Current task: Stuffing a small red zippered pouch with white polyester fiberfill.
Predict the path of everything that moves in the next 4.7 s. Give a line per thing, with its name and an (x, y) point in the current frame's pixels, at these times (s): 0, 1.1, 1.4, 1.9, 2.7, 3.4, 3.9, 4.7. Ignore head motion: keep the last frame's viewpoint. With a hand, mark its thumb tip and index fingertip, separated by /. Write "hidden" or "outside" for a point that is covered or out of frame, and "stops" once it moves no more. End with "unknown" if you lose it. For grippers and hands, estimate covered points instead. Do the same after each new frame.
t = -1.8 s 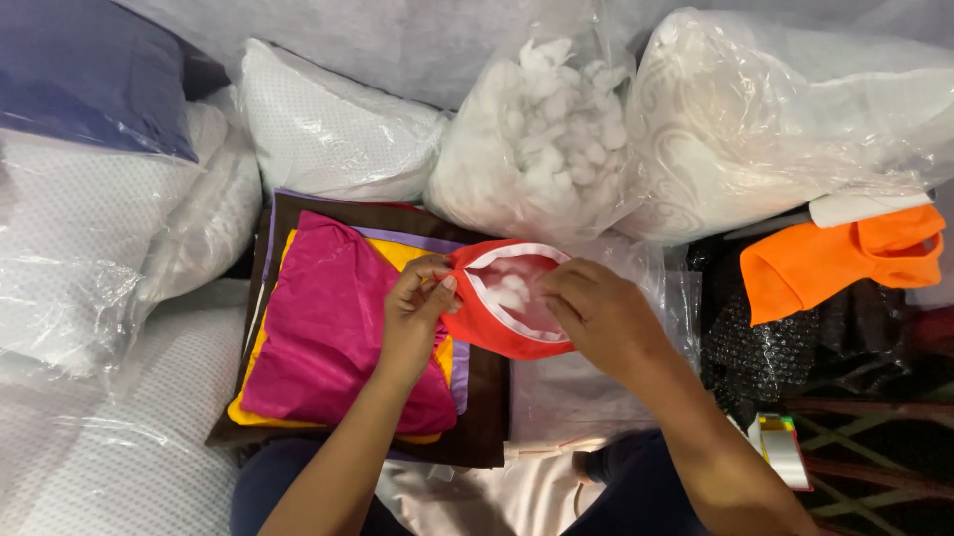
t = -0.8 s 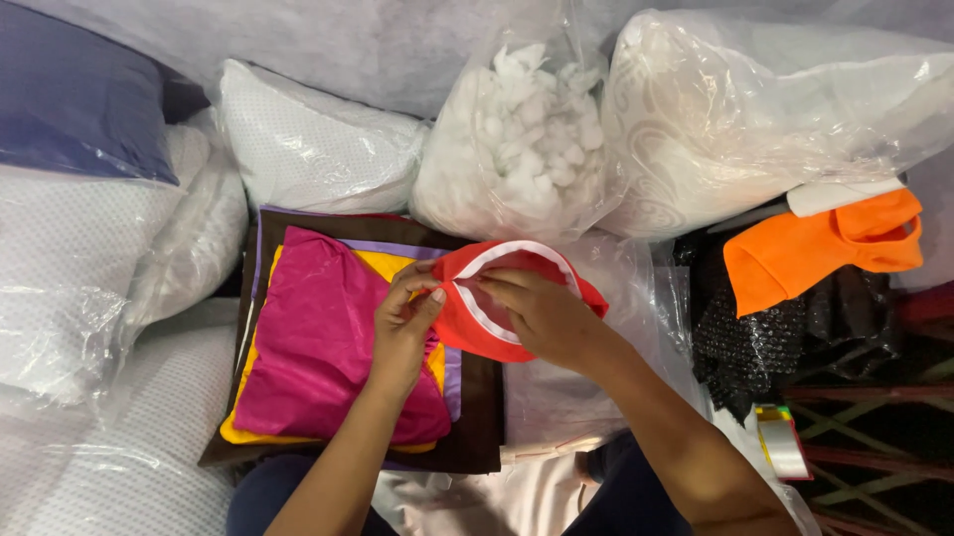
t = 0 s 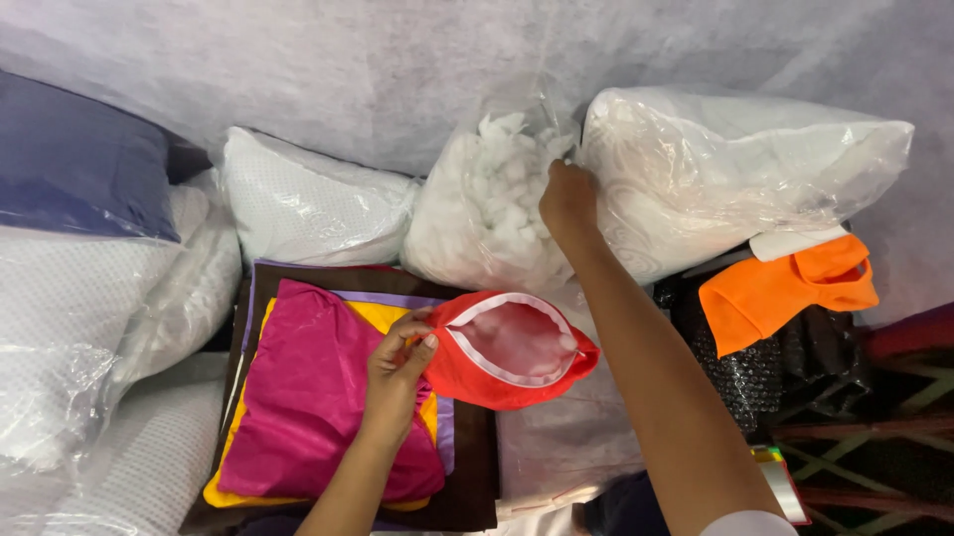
red zippered pouch: (510, 350) (488, 348) (503, 347) (507, 350) (496, 347) (492, 342) (493, 344) (502, 353)
clump of white fiberfill: (559, 150) (481, 333) (464, 332) hidden hidden hidden hidden hidden
left hand: (433, 336)/(433, 334) (428, 334)/(427, 329) (432, 336)/(429, 333) (435, 340)/(433, 338) (454, 355)/(420, 324) (423, 335)/(416, 330) (432, 336)/(429, 334) (439, 340)/(431, 334)
right hand: (558, 191)/(554, 180) (527, 346)/(502, 338) (511, 351)/(471, 342) (490, 359)/(464, 355) (486, 356)/(460, 350) (444, 397)/(436, 343) (449, 408)/(445, 354) (567, 244)/(561, 234)

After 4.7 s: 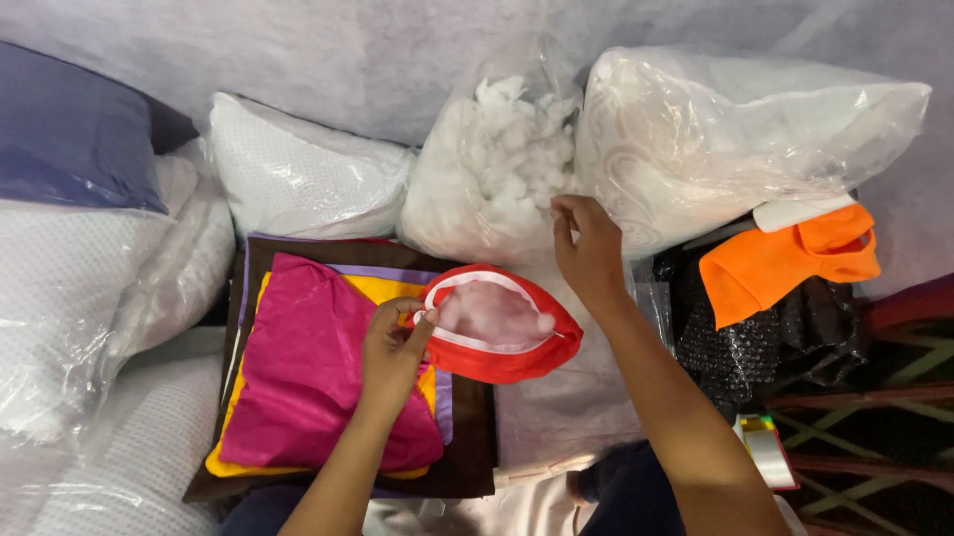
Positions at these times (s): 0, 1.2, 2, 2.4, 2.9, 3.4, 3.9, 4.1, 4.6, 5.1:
red zippered pouch: (496, 325) (495, 326) (482, 325) (488, 326) (496, 326) (493, 323) (496, 321) (497, 322) (494, 320) (470, 323)
clump of white fiberfill: hidden (565, 159) (453, 316) (451, 313) (466, 308) (457, 308) hidden hidden hidden hidden
left hand: (433, 313)/(424, 307) (437, 315)/(430, 307) (433, 317)/(426, 305) (429, 317)/(424, 310) (433, 318)/(429, 312) (424, 313)/(428, 309) (428, 339)/(424, 284) (436, 328)/(431, 284) (451, 322)/(444, 302) (421, 308)/(413, 302)
right hand: (562, 214)/(556, 204) (560, 161)/(562, 149) (489, 327)/(474, 326) (483, 345)/(462, 318) (451, 393)/(437, 335) (464, 374)/(454, 327) (465, 372)/(456, 322) (465, 380)/(452, 327) (461, 376)/(457, 338) (489, 361)/(496, 336)

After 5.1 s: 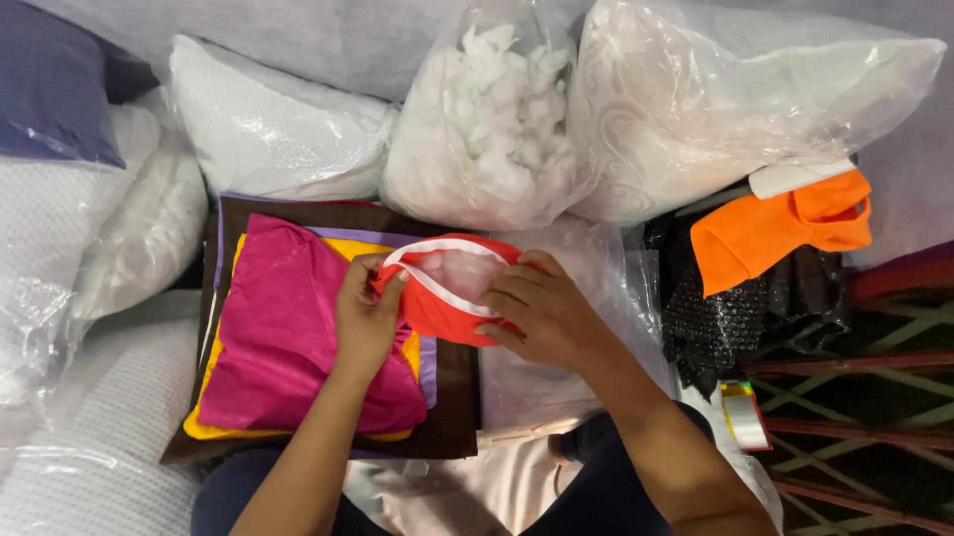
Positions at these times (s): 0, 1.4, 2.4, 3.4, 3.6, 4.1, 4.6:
red zippered pouch: (455, 289) (463, 289) (464, 288) (461, 285) (465, 289) (469, 313) (468, 309)
left hand: (404, 273)/(396, 266) (406, 268)/(402, 263) (401, 263)/(401, 253) (394, 261)/(396, 250) (400, 261)/(402, 253) (387, 262)/(386, 237) (415, 314)/(431, 302)
right hand: (473, 328)/(481, 302) (523, 292)/(514, 296) (528, 299)/(518, 284) (514, 321)/(510, 314) (531, 308)/(524, 288) (540, 267)/(535, 277) (528, 299)/(524, 307)

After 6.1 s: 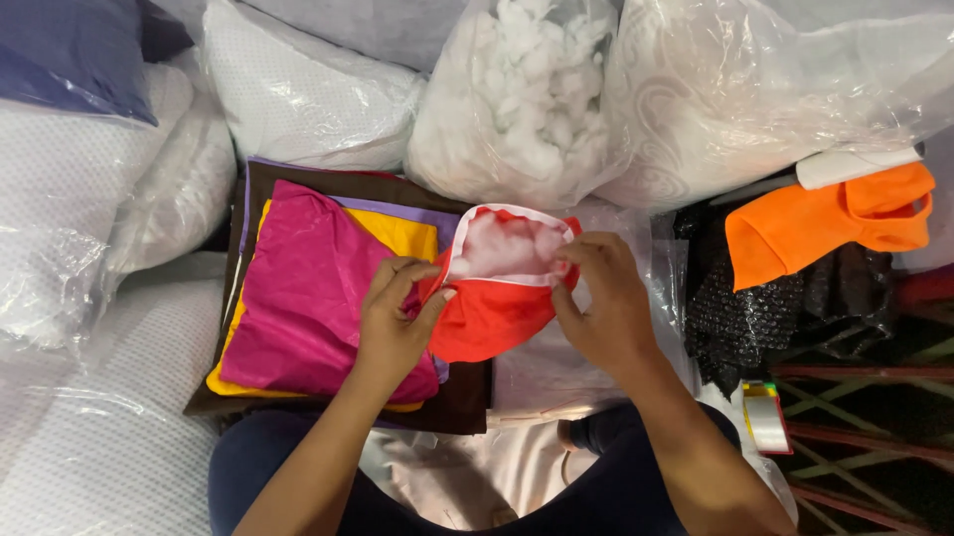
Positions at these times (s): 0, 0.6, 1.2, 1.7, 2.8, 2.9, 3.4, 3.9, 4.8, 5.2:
red zippered pouch: (499, 280) (487, 278) (492, 282) (498, 284) (475, 299) (475, 300) (486, 305) (498, 306) (488, 298) (491, 301)
right hand: (559, 275)/(558, 256) (462, 327)/(471, 311) (469, 345)/(477, 313) (480, 339)/(477, 290) (522, 325)/(521, 285) (528, 326)/(532, 293) (551, 307)/(556, 302) (601, 169)/(595, 160) (585, 82)/(584, 83) (575, 152)/(571, 142)

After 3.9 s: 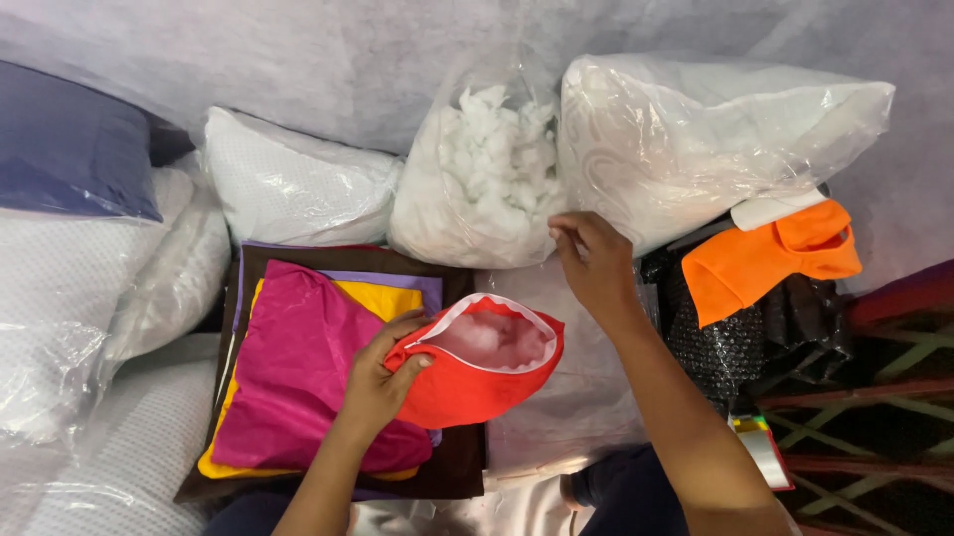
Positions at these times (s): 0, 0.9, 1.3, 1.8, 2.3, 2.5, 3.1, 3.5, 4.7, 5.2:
right hand: (557, 228)/(551, 220) (537, 157)/(536, 158) (540, 214)/(535, 205) (539, 171)/(537, 155) (527, 152)/(515, 144) (481, 119)/(496, 87) (508, 97)/(502, 103) (509, 116)/(496, 106) (490, 84)/(495, 82) (504, 79)/(493, 68)

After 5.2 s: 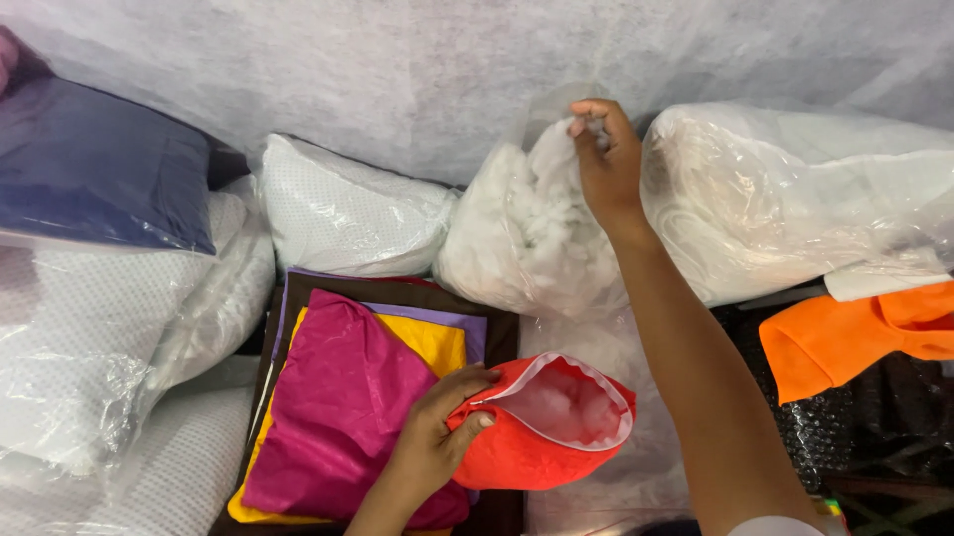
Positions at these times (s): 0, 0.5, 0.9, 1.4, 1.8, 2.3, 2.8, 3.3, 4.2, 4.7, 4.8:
red zippered pouch: (541, 420) (541, 424) (539, 424) (538, 428) (538, 430) (537, 430) (539, 430) (534, 421) (512, 416) stops
clump of white fiberfill: (574, 137) (569, 192) (577, 199) (607, 169) (590, 205) (579, 182) (583, 177) (624, 215) (539, 387) (520, 384) (530, 377)
left hand: (491, 416)/(497, 382) (492, 414)/(497, 380) (490, 411)/(497, 378) (487, 416)/(491, 378) (488, 414)/(493, 379) (489, 416)/(495, 381) (490, 415)/(496, 380) (480, 407)/(488, 377) (463, 394)/(482, 368) stops
right hand: (582, 123)/(571, 111) (574, 203)/(564, 188) (596, 226)/(561, 184) (606, 191)/(607, 185) (567, 207)/(568, 202) (595, 205)/(591, 153) (590, 187)/(592, 160) (637, 226)/(620, 198) (563, 424)/(559, 402) (539, 437)/(531, 400) (536, 428)/(547, 392)

